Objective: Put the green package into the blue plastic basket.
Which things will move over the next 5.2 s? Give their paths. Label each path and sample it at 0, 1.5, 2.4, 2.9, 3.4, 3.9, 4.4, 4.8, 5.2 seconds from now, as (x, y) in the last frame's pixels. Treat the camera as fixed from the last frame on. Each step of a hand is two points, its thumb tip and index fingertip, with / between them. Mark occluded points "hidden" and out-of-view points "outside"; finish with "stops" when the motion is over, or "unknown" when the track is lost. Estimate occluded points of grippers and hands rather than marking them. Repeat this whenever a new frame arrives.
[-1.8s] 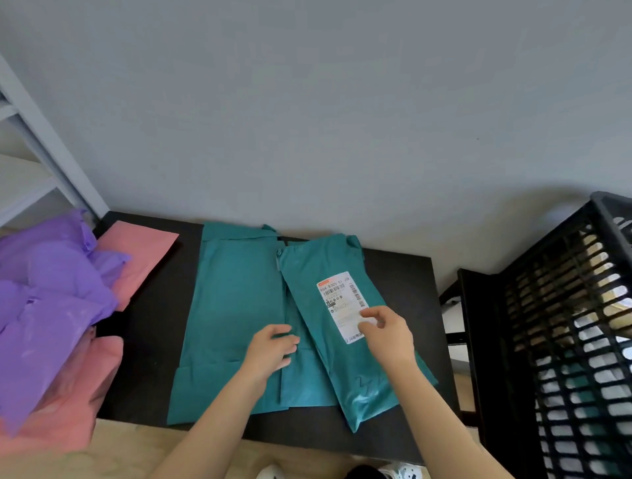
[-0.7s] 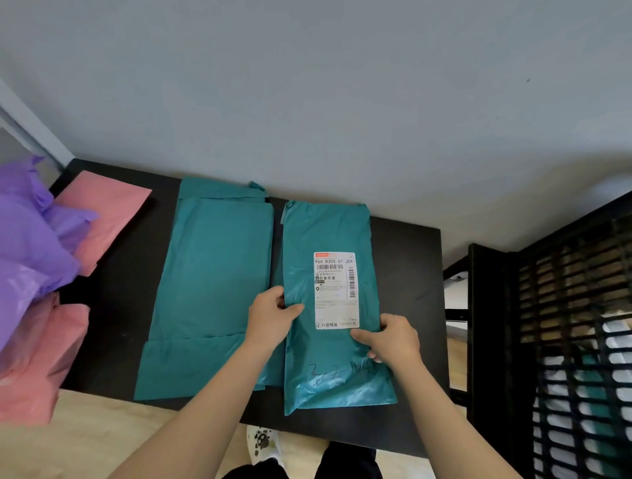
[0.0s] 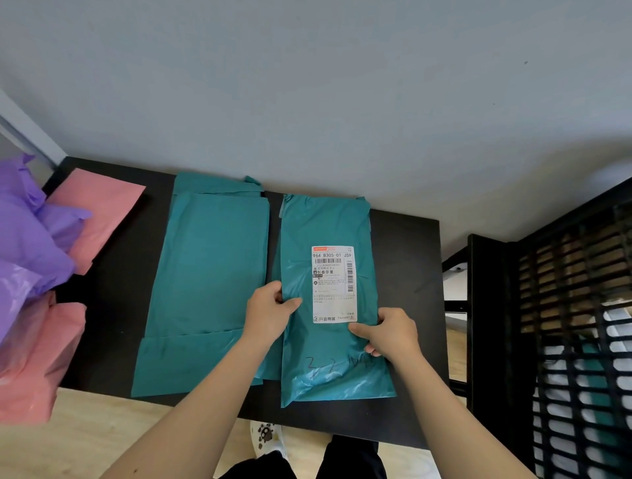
green package with red-marked label: (331, 298) (330, 298) (340, 264) (365, 244) (516, 215) hidden hidden hidden hidden
left hand: (298, 299)/(292, 300) (298, 296)/(295, 300) (301, 266)/(305, 275) (327, 253)/(325, 250) (458, 216)/(429, 169) unknown
right hand: (350, 323)/(361, 324) (351, 324)/(362, 325) (378, 305)/(383, 298) (402, 287)/(409, 286) (601, 259)/(603, 260) unknown

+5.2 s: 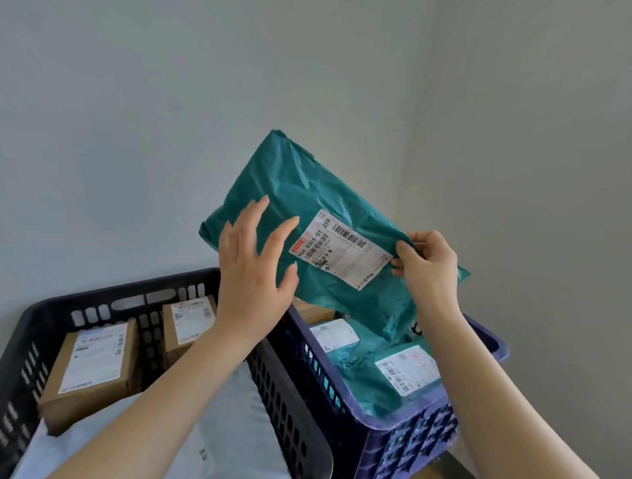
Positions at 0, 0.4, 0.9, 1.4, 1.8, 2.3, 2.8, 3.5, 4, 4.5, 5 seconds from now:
green package with red-marked label: (326, 242) (378, 265) (388, 277) (384, 288) (375, 310) (371, 317) (362, 329) (361, 333) stops
left hand: (289, 262)/(291, 218) (325, 266)/(326, 237) (341, 275)/(336, 257) (344, 289)/(334, 262) (316, 311)/(323, 288) (317, 332)/(319, 316) (320, 342)/(316, 327) (350, 362)/(324, 317) (350, 367)/(319, 325) (343, 376)/(317, 327) (355, 362)/(327, 344)
right hand: (403, 241)/(401, 239) (421, 248)/(414, 245) (411, 256)/(398, 253) (395, 264)/(388, 270) (379, 282)/(367, 279) (388, 294)/(375, 281) (379, 316)/(374, 304) (374, 353)/(363, 309) (367, 329)/(362, 310) (370, 344)/(366, 314) (372, 328)/(371, 311)

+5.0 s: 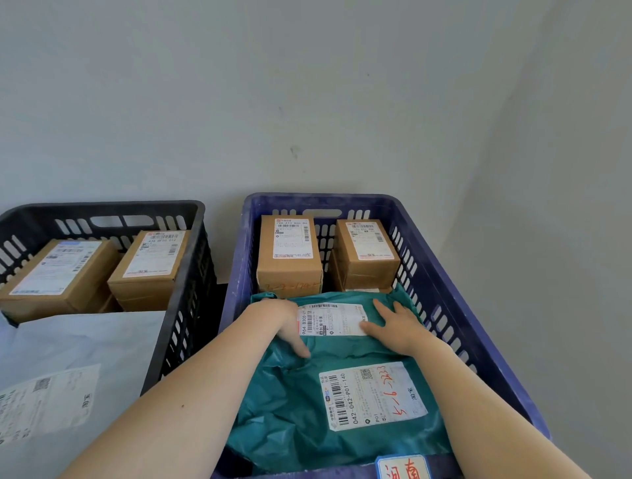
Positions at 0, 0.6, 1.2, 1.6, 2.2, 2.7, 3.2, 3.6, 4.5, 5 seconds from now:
left hand: (311, 358)/(299, 321) (287, 321)/(282, 319) (291, 284)/(295, 268) (251, 292)/(260, 277) outside outside outside outside outside outside
right hand: (358, 321)/(374, 295) (361, 324)/(374, 294) (361, 281)/(355, 267) (298, 272)/(284, 261) outside outside outside outside outside outside

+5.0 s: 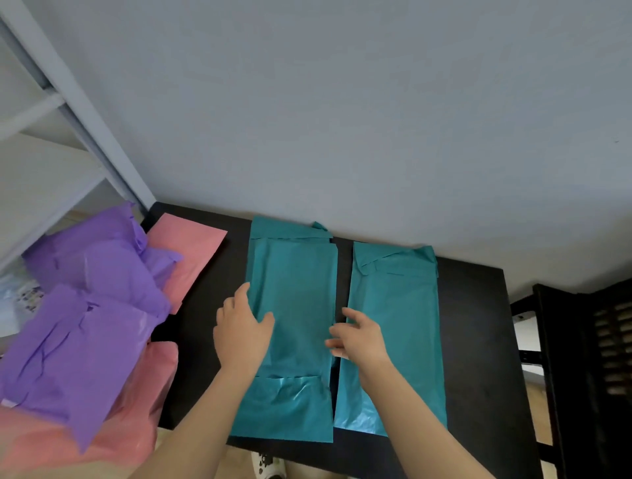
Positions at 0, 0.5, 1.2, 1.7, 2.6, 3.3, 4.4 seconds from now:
green package with yellow-marked label: (288, 336) (275, 354) (270, 360) (304, 250) (382, 327) (375, 281) (390, 269)
left hand: (268, 311)/(243, 282) (267, 278)/(266, 264) (234, 317)/(226, 304) (255, 234)/(259, 228) (339, 333)/(321, 297) (399, 267)/(409, 241) (339, 269)/(345, 275)
right hand: (335, 332)/(342, 312) (338, 293)/(329, 291) (306, 336)/(309, 331) (358, 235)/(356, 232) (426, 350)/(432, 330) (444, 292)/(448, 274) (426, 295)/(435, 289)

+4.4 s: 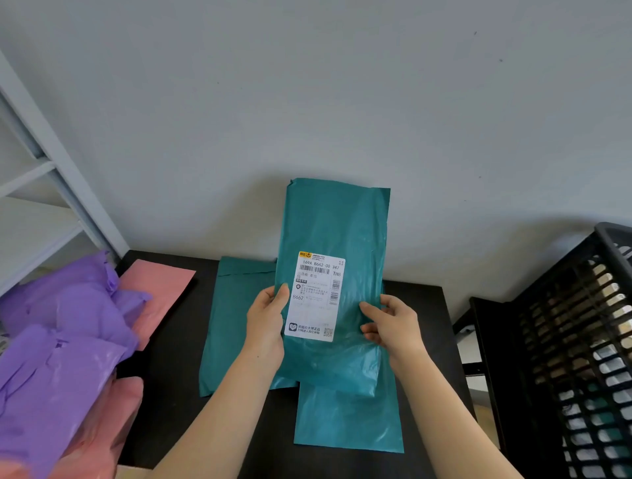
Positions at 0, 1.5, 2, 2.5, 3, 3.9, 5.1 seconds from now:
green package with yellow-marked label: (331, 284) (333, 288) (335, 289) (347, 292) (367, 269) (629, 219) hidden
left hand: (287, 286)/(292, 291) (291, 289)/(293, 294) (293, 288)/(295, 293) (296, 283)/(303, 281) (310, 262)/(319, 257) (463, 282)/(454, 234) unknown
right hand: (360, 302)/(367, 297) (364, 304)/(368, 302) (366, 304)/(370, 301) (381, 306)/(384, 303) (405, 300)/(410, 293) (593, 316)/(600, 297) unknown

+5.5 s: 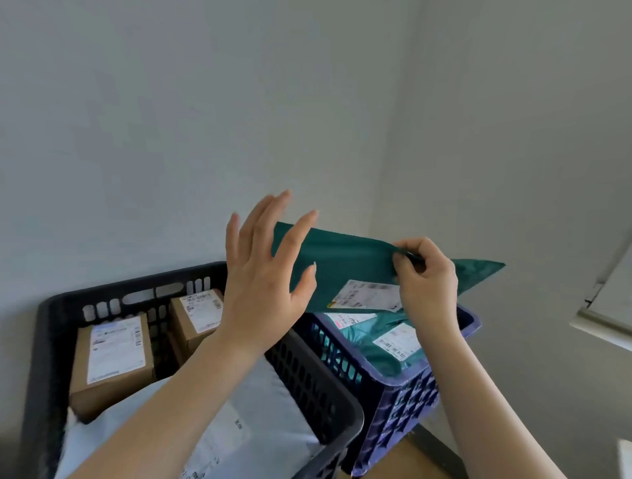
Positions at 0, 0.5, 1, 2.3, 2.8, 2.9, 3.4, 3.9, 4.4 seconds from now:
green package with yellow-marked label: (365, 269) (405, 253) (395, 318) (399, 347) (399, 346) (399, 346) (400, 343) (412, 333) (412, 333)
left hand: (309, 259)/(309, 214) (359, 255)/(357, 252) (348, 299)/(347, 310) (381, 359)/(355, 313) (381, 359)/(354, 314) (381, 359)/(354, 314) (381, 357)/(354, 313) (363, 310)/(349, 297) (253, 303)/(249, 289)
right hand: (401, 254)/(392, 247) (416, 236)/(405, 230) (396, 286)/(387, 277) (398, 360)/(390, 322) (399, 361)/(391, 326) (399, 360)/(392, 327) (400, 358)/(390, 323) (374, 300)/(369, 294) (289, 295)/(276, 290)

